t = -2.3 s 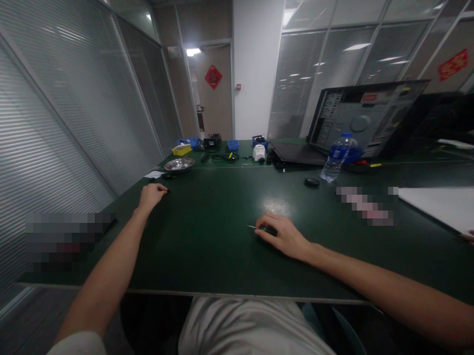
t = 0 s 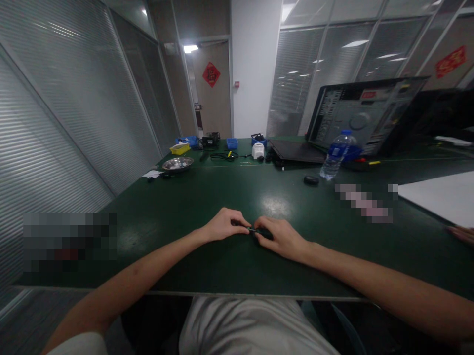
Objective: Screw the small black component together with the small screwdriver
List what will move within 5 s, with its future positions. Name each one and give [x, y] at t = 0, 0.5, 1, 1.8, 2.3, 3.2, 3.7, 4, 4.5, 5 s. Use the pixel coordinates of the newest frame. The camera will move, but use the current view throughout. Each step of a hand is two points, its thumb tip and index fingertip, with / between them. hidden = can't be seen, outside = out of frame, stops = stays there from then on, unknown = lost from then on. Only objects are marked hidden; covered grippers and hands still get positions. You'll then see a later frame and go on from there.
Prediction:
small black component: [244, 228] [245, 226] [247, 226] [211, 200] [147, 194] [148, 192] [161, 192] [221, 208] [241, 226] [243, 227]
left hand: [251, 234]/[253, 229] [251, 229]/[252, 225] [244, 228]/[252, 222] [214, 202]/[217, 198] [149, 194]/[150, 192] [147, 192]/[149, 190] [164, 193]/[164, 192] [223, 211]/[223, 210] [247, 233]/[251, 227] [249, 234]/[251, 230]

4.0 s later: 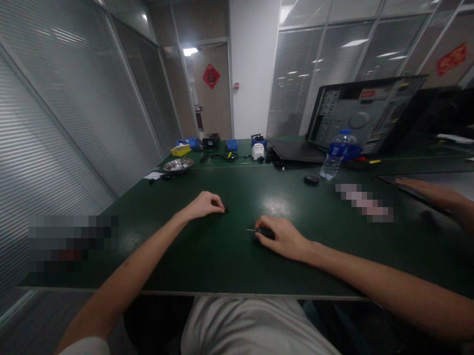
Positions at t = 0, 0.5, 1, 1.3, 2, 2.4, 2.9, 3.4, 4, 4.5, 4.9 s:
small black component: [221, 208] [241, 226] [243, 227] [246, 229] [246, 227] [245, 227] [245, 227] [230, 217] [169, 191] [156, 193] hidden
left hand: [223, 212]/[223, 210] [247, 233]/[251, 227] [249, 234]/[251, 230] [251, 235]/[253, 231] [248, 232]/[249, 227] [239, 224]/[242, 223] [240, 222]/[246, 219] [235, 224]/[236, 221] [174, 192]/[175, 190] [157, 192]/[158, 191] [156, 192]/[157, 193]

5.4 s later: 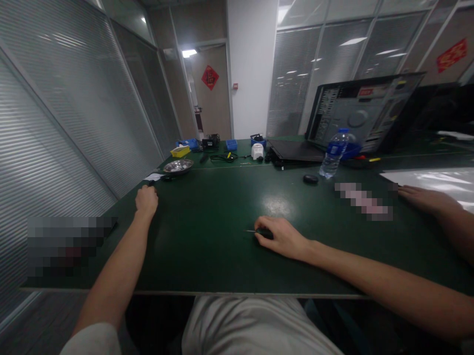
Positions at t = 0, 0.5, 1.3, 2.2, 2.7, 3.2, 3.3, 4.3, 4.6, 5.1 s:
small black component: hidden hidden hidden [173, 194] [238, 222] [239, 224] [241, 226] [242, 227] [245, 228] [247, 229]

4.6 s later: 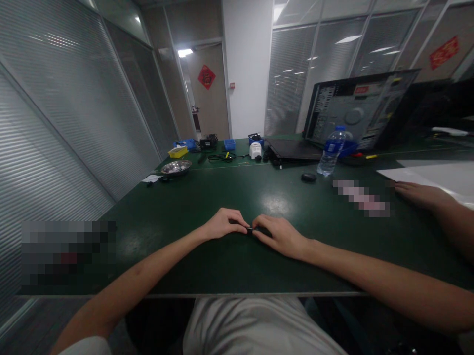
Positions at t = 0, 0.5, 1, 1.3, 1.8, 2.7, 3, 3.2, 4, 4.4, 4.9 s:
small black component: [244, 229] [246, 230] [247, 231] [244, 229] [233, 216] [155, 194] [155, 195] [155, 194] [155, 195] [156, 197] [182, 198]
left hand: [248, 233]/[250, 229] [248, 230]/[251, 229] [241, 221]/[248, 220] [246, 235]/[254, 229] [235, 220]/[240, 217] [156, 194]/[158, 192] [155, 194]/[158, 191] [154, 194]/[158, 191] [155, 195]/[156, 193] [154, 195]/[154, 196] [185, 200]/[185, 199]

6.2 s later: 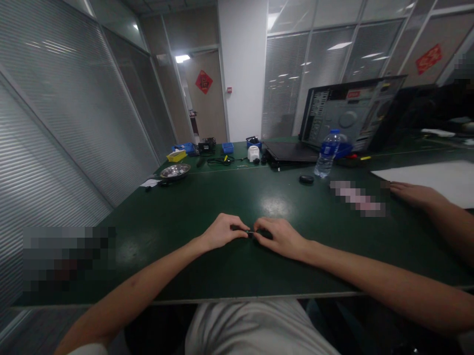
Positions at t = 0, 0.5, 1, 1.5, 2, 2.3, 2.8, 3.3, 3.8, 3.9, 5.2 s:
small black component: [241, 231] [245, 232] [247, 233] [246, 229] [216, 206] [174, 195] [158, 196] [158, 196] hidden hidden hidden
left hand: [249, 237]/[251, 233] [251, 236]/[253, 233] [244, 228]/[247, 224] [251, 236]/[250, 231] [219, 209]/[222, 204] [178, 195]/[178, 193] [158, 196]/[158, 194] stops

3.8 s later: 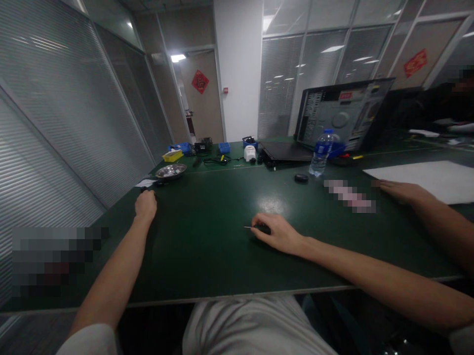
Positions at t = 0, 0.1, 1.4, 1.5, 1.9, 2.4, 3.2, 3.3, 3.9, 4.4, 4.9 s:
small black component: hidden hidden hidden hidden [155, 196] [219, 212] [238, 229] [239, 230] [242, 232] stops
left hand: [155, 197]/[156, 196] [155, 197]/[156, 196] [152, 196]/[153, 196] [152, 196]/[153, 197] [156, 198]/[156, 197] [219, 215]/[219, 215] [244, 234]/[244, 230] [244, 235]/[245, 231] [247, 233]/[248, 231] [241, 229]/[245, 222] [245, 232]/[246, 228]

